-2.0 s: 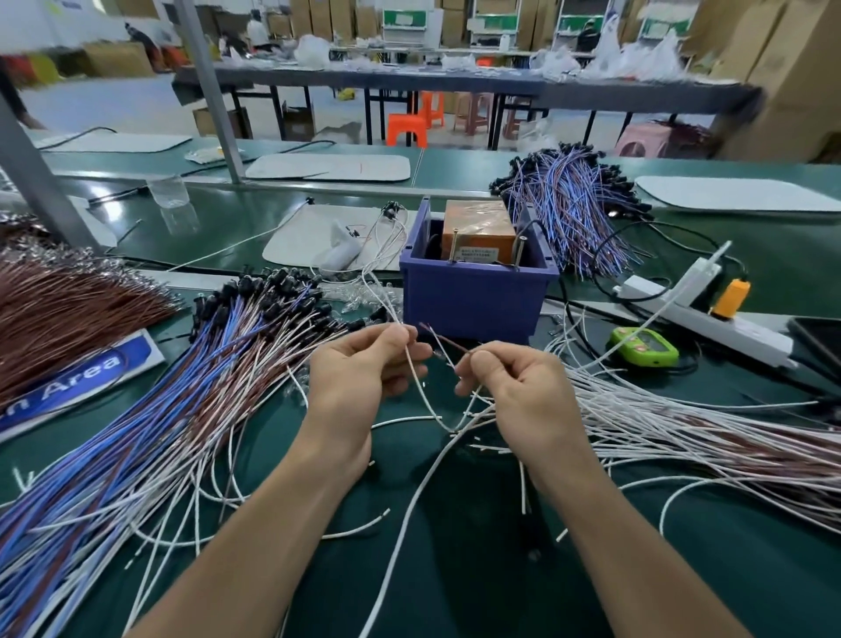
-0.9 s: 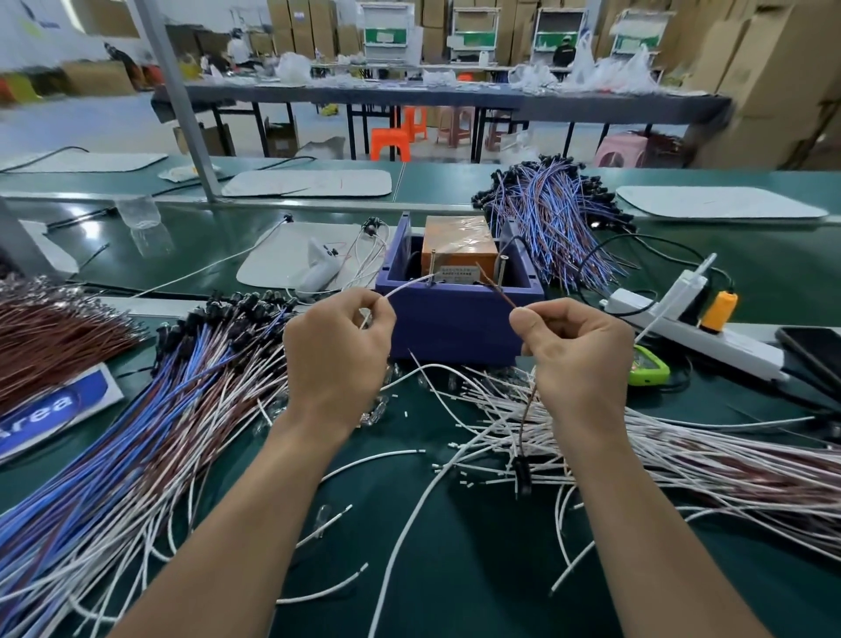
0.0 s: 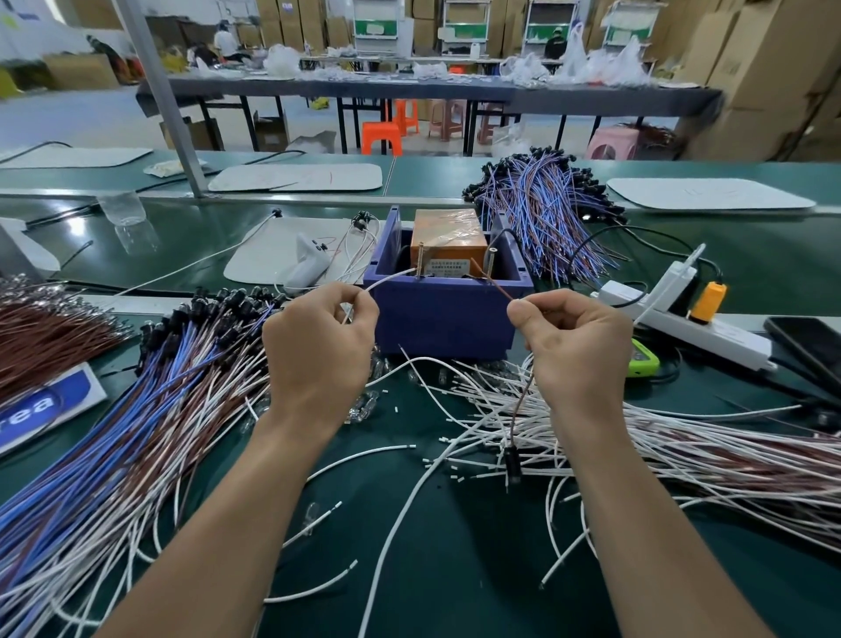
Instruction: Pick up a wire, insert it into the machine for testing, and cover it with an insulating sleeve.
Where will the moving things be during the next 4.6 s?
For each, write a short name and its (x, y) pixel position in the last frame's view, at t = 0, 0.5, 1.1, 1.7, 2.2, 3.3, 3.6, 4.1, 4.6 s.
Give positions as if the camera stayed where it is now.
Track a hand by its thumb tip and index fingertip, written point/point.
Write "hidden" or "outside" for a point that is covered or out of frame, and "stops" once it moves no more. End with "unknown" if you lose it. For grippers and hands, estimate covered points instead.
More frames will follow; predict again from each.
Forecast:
white and brown wire pair with black socket: (511, 459) (514, 451) (514, 452) (509, 451) (505, 455) (508, 453) (507, 451) (506, 461) (395, 368)
left hand: (360, 291)/(367, 309) (365, 291)/(370, 309) (366, 292)/(372, 311) (366, 293)/(373, 311) (362, 288)/(371, 309) (365, 288)/(372, 306) (363, 289)/(373, 308) (345, 283)/(355, 300) (365, 275)/(385, 283)
right hand: (511, 298)/(516, 302) (518, 291)/(521, 302) (522, 288)/(524, 304) (526, 290)/(522, 311) (525, 293)/(521, 313) (520, 297)/(528, 306) (518, 292)/(525, 303) (508, 297)/(512, 309) (378, 413)/(368, 372)

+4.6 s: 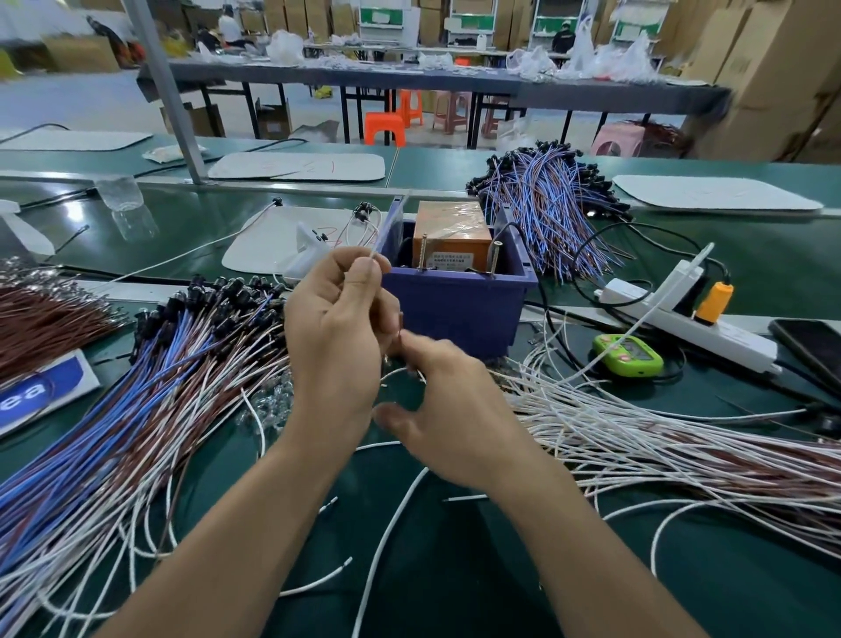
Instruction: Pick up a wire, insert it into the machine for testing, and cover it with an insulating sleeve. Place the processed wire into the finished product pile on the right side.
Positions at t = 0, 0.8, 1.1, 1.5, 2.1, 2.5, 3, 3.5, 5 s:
white and brown wire pair with black socket: (394, 362) (537, 391) (565, 327) (498, 390) (431, 377) (424, 393) (434, 402) (424, 396) (429, 396)
left hand: (365, 265)/(386, 274) (546, 444)/(554, 436) (487, 362)/(511, 373) (479, 401)/(488, 390) (448, 393)/(453, 362) (426, 403)/(420, 387) (432, 403)/(428, 431) (422, 389)/(416, 423) (433, 347)/(443, 428)
right hand: (376, 407)/(367, 366) (647, 287)/(629, 285) (712, 302)/(693, 286) (562, 324)/(559, 319) (444, 374)/(431, 372) (433, 393)/(424, 406) (432, 393)/(429, 435) (428, 385)/(428, 426) (430, 382)/(438, 434)

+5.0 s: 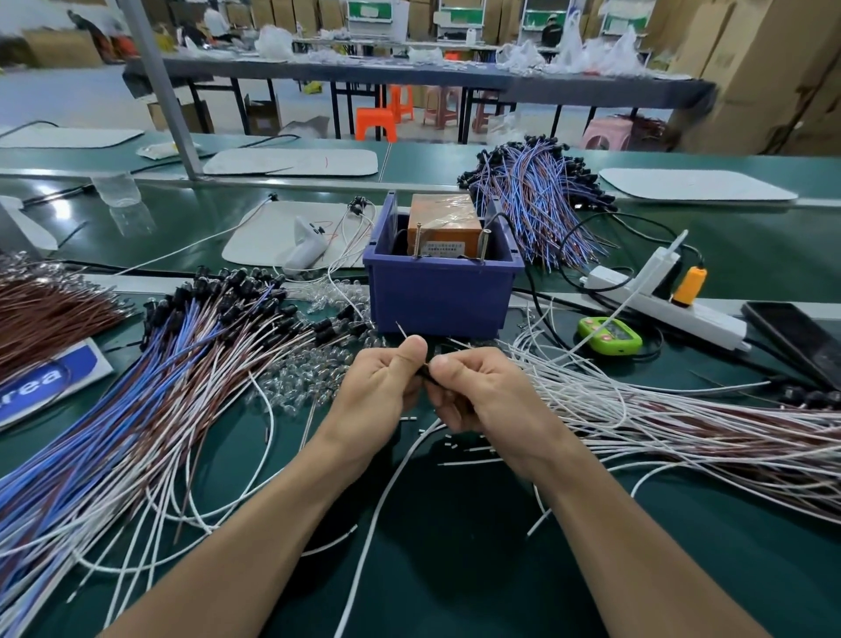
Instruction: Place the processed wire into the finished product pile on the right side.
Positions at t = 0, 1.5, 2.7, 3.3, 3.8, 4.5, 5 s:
white and brown wire pair with black socket: (426, 371) (417, 369) (418, 360) (410, 366) (413, 367) (415, 396) (413, 400)
left hand: (429, 326)/(439, 400) (411, 346)/(384, 393) (414, 327)/(413, 383) (408, 357)/(394, 390) (402, 337)/(389, 388) (413, 356)/(423, 304) (351, 353)/(354, 353)
right hand: (426, 358)/(435, 404) (408, 378)/(424, 402) (418, 371)/(415, 374) (416, 373)/(412, 376) (414, 376)/(414, 374) (406, 412)/(419, 417) (408, 403)/(410, 410)

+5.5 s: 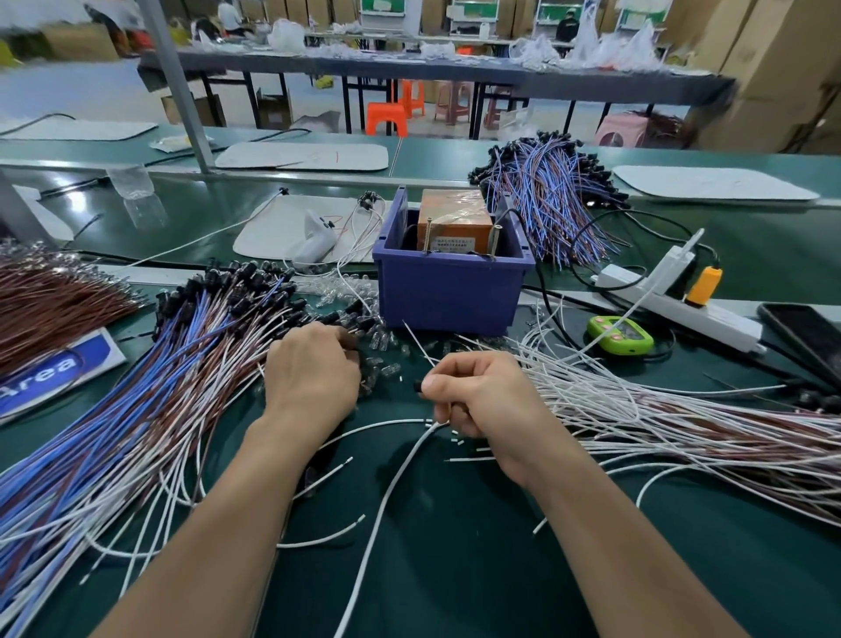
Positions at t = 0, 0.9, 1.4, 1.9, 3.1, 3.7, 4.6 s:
white and brown wire pair with black socket: (419, 387) (453, 350) (470, 359) (461, 352) (451, 359) (452, 368) (444, 382)
small clear bulb: hidden (440, 346) (442, 349) (448, 355) (440, 359) (441, 369) hidden
left hand: (347, 345)/(353, 343) (437, 348)/(439, 332) (445, 349)/(440, 330) (442, 355)/(447, 333) (438, 361)/(442, 336) (440, 382)/(444, 354) (442, 403)/(439, 380)
right hand: (421, 387)/(423, 395) (456, 357)/(443, 346) (474, 368)/(448, 353) (463, 367)/(455, 348) (456, 369)/(440, 354) (458, 376)/(439, 365) (448, 388)/(431, 377)

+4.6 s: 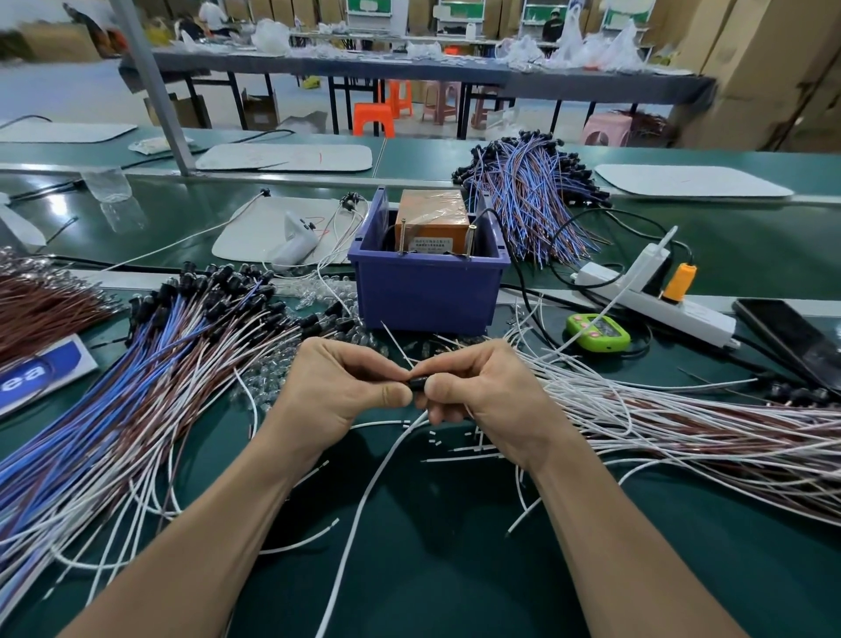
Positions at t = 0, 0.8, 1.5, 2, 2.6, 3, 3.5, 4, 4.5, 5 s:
white and brown wire pair with black socket: (419, 383) (426, 326) (529, 276) (538, 292) (521, 320) (551, 343) (423, 447) (424, 437) (470, 409) (493, 494)
small clear bulb: hidden (417, 316) (546, 262) (590, 269) (558, 306) (619, 285) hidden hidden hidden hidden
left hand: (416, 404)/(414, 381) (421, 352)/(415, 323) (490, 430)/(486, 413) (372, 318)/(390, 313) (485, 404)/(451, 304) (403, 345)/(395, 339) (384, 322)/(382, 325) (372, 360)/(383, 312) (309, 324)/(313, 296) (332, 389)/(360, 378)
right hand: (425, 389)/(407, 378) (435, 326)/(413, 333) (512, 284)/(498, 268) (558, 279)/(555, 264) (518, 327)/(532, 301) (569, 304)/(556, 287) (445, 390)/(416, 383) (398, 400)/(394, 416) (441, 384)/(435, 402) (437, 340)/(423, 340)

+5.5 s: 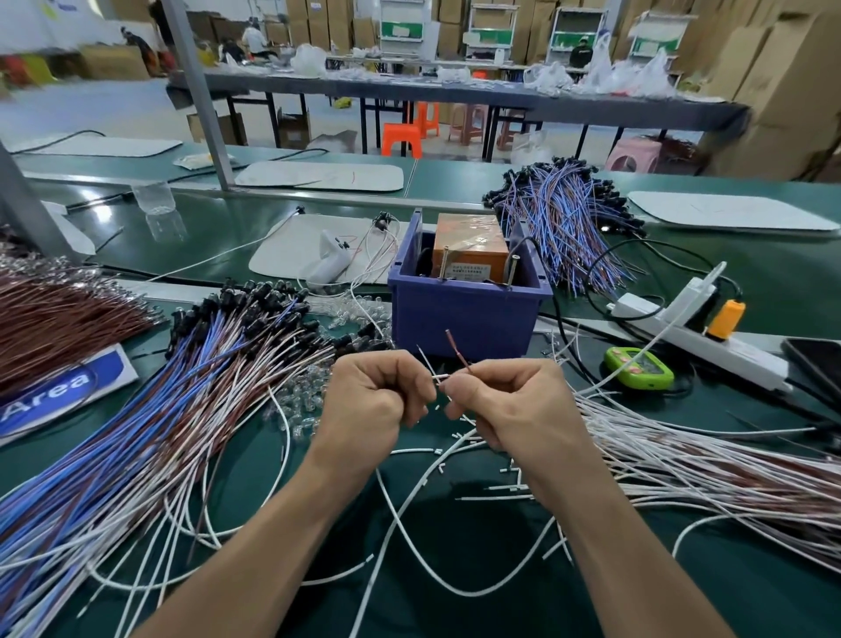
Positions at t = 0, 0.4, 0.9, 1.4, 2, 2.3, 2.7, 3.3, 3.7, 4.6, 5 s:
white and brown wire pair with black socket: (532, 546) (541, 534) (541, 520) (533, 497) (548, 469) (575, 425) (602, 419) (477, 307) (587, 433) hidden hidden
left hand: (392, 418)/(437, 402) (401, 408)/(437, 348) (394, 349)/(407, 345) (424, 297)/(430, 286) (412, 280)/(417, 282) (405, 276)/(411, 278) (405, 273)/(411, 273) (423, 284)/(441, 278) (439, 285)/(450, 301) (291, 250)/(256, 214) (501, 388)/(512, 412)
right hand: (447, 379)/(445, 394) (461, 373)/(461, 385) (493, 354)/(487, 363) (499, 360)/(497, 357) (516, 315)/(521, 327) (525, 290)/(532, 299) (530, 281)/(539, 287) (498, 314)/(497, 327) (439, 328)/(428, 338) (495, 381)/(492, 418) (527, 404)/(532, 404)

